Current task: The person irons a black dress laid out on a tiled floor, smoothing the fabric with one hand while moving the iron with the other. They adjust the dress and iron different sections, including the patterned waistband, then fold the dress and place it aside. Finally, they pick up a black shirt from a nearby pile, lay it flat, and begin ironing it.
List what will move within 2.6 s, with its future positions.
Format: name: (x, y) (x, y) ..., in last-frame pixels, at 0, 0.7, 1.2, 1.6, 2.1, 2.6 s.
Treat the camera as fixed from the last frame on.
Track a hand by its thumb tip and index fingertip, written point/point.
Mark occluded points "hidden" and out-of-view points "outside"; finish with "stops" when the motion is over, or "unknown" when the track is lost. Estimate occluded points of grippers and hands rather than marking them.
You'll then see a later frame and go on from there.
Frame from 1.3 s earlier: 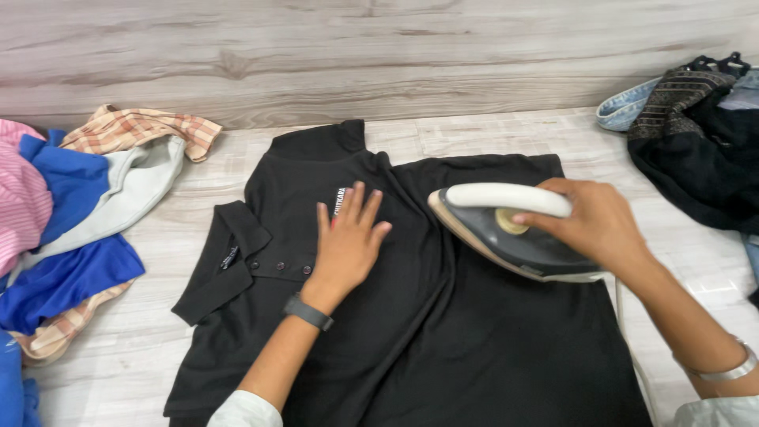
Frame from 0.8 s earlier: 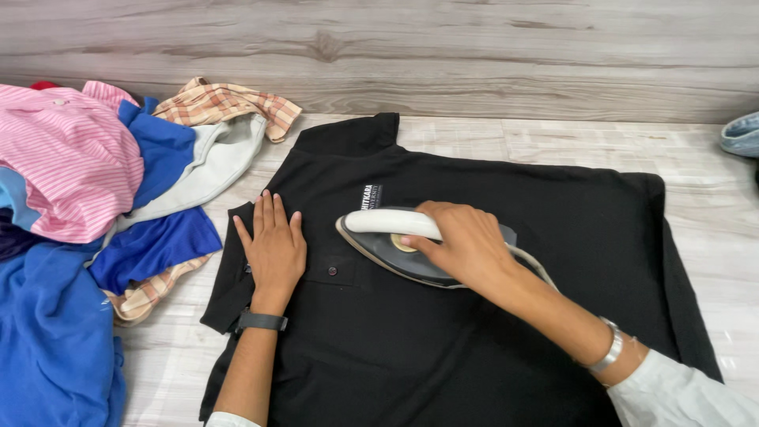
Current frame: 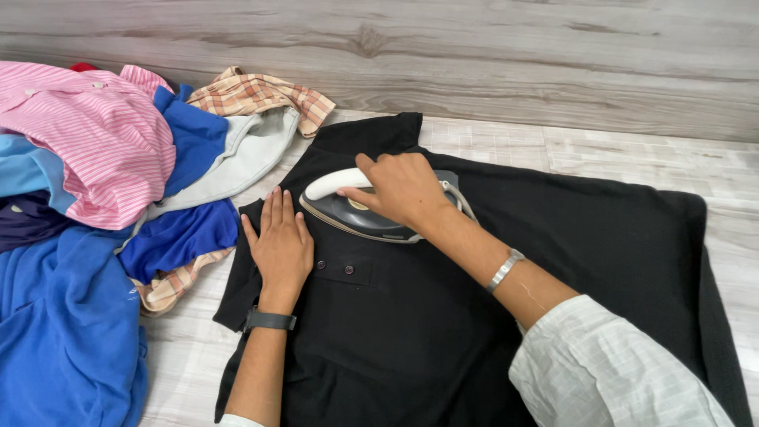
gray iron with white handle: (378, 208) (469, 222) (399, 189) (350, 169) (373, 212) (446, 239)
left hand: (299, 215)/(284, 193) (336, 172)/(332, 149) (290, 151)/(291, 136) (269, 143)/(276, 131) (277, 146)/(287, 138) (317, 153)/(307, 135)
right hand: (341, 190)/(371, 168) (448, 210)/(469, 197) (357, 165)/(393, 159) (302, 140)/(338, 138) (329, 197)/(358, 180) (412, 225)/(443, 210)

